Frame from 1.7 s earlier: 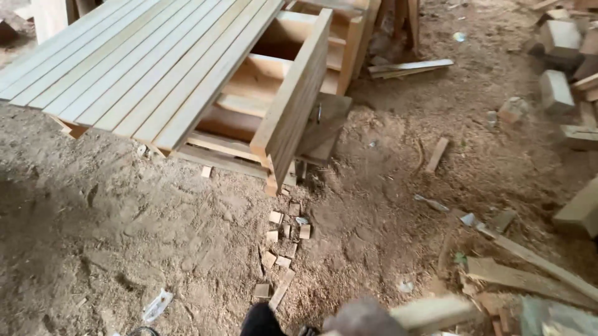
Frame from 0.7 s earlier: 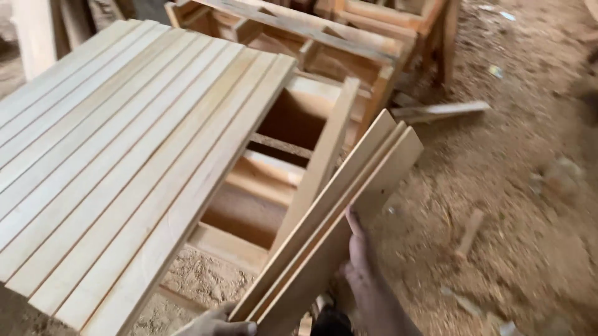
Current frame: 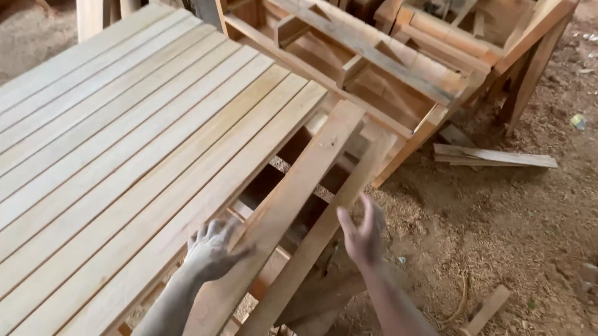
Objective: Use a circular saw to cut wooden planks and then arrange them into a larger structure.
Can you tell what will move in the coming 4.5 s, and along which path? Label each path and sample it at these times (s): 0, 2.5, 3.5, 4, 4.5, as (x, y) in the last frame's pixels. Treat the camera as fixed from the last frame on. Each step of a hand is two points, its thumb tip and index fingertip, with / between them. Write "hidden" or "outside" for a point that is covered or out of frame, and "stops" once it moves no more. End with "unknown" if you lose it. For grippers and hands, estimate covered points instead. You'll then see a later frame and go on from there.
pair of pale planks: hidden (48, 111) (48, 111) (39, 117) (72, 129)
left hand: (256, 251)/(233, 218) outside outside outside outside/(1, 188)
right hand: (340, 209)/(362, 192) outside unknown

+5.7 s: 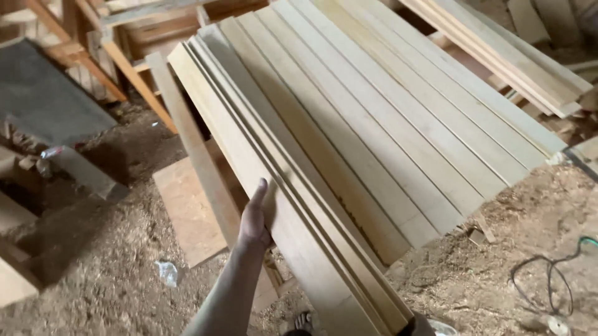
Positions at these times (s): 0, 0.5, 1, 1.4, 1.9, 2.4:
pale plank with a green mark: (257, 187) (353, 137) outside outside outside outside
pair of pale planks: (290, 182) (354, 146) outside outside outside outside
left hand: (263, 182)/(280, 175) (377, 200)/(384, 200) outside outside outside outside

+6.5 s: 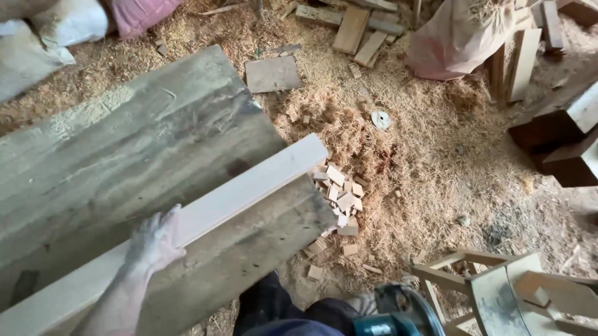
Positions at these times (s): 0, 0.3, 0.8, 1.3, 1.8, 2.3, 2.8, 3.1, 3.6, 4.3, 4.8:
pair of pale planks: (163, 233) (150, 228) (160, 235) (203, 273) (224, 263) (228, 255) (249, 247) (256, 237) stops
teal circular saw: (400, 317) (387, 310) (392, 309) (407, 292) (417, 277) (397, 248) (373, 225) (371, 222) (368, 222) (366, 220) (362, 217)
left hand: (183, 256)/(173, 205) (164, 248)/(160, 202) (173, 260)/(168, 212) (231, 279)/(219, 242) (252, 267)/(238, 231) (259, 264)/(243, 229) (303, 230)/(281, 202) stops
right hand: (394, 323)/(404, 312) (383, 328)/(394, 315) (390, 319)/(399, 313) (404, 301)/(409, 289) (421, 285)/(424, 279) (406, 260)/(410, 252) (391, 242)/(385, 237) (389, 239)/(387, 243) (388, 235)/(387, 243) (386, 233)/(382, 236) (383, 229)/(380, 234)

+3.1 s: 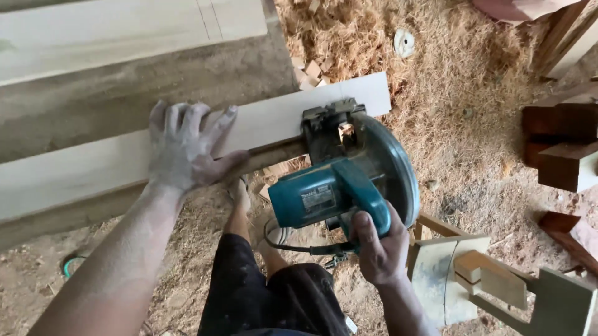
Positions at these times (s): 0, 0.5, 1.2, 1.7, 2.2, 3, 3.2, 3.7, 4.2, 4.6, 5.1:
teal circular saw: (346, 182) (342, 181) (340, 178) (337, 172) (335, 171) (334, 169) (335, 169) (334, 165) (334, 159) (333, 154) (330, 145)
right hand: (364, 217)/(357, 215) (365, 212)/(357, 217) (363, 208)/(355, 207) (362, 202)/(353, 203) (360, 200)/(351, 200) (359, 197)/(350, 197) (358, 196)/(350, 196) (358, 193)/(351, 194) (358, 188)/(350, 188) (356, 181)/(348, 182) (354, 172)/(347, 175)

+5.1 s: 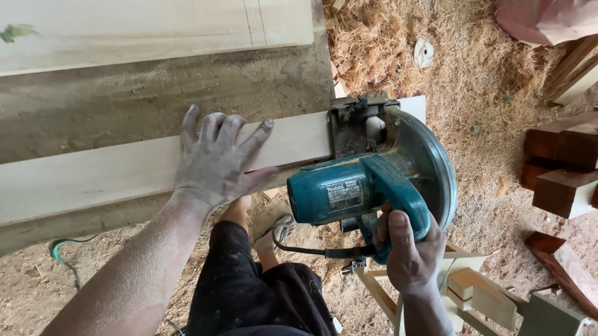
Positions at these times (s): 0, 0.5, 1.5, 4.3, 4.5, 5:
pale plank with a green mark: (103, 33) (103, 33) (103, 33) (2, 57) (59, 85) (125, 175)
pair of pale planks: (187, 162) (184, 159) (181, 156) outside stops
teal circular saw: (373, 178) (374, 172) (374, 158) hidden (362, 282) (377, 283)
left hand: (278, 174)/(270, 123) (278, 174)/(270, 123) (281, 175)/(273, 125) outside (49, 133)/(33, 37) (155, 214)/(144, 146)
right hand: (400, 214)/(385, 209) (399, 208)/(385, 205) (401, 191)/(388, 191) unknown

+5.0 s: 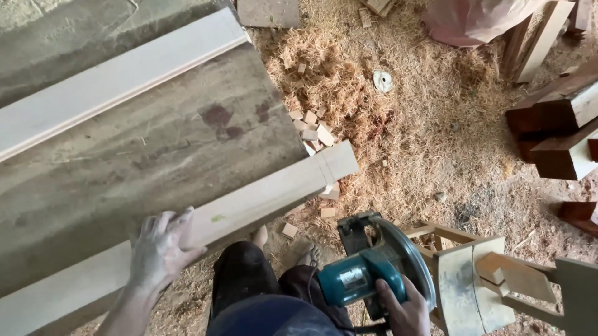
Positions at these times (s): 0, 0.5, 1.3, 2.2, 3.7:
pale plank with a green mark: (178, 235) (184, 234) (203, 223) (202, 217) (196, 222)
teal circular saw: (378, 269) (373, 244) (341, 223) (335, 215) (328, 209)
left hand: (203, 254)/(189, 209) (240, 232)/(222, 190) (269, 215)/(255, 184) (269, 210)/(254, 180) (267, 210)/(254, 180)
right hand: (380, 283)/(385, 277) (383, 259)/(381, 260) (351, 243)/(351, 243) (349, 234)/(350, 242) (343, 227)/(344, 234)

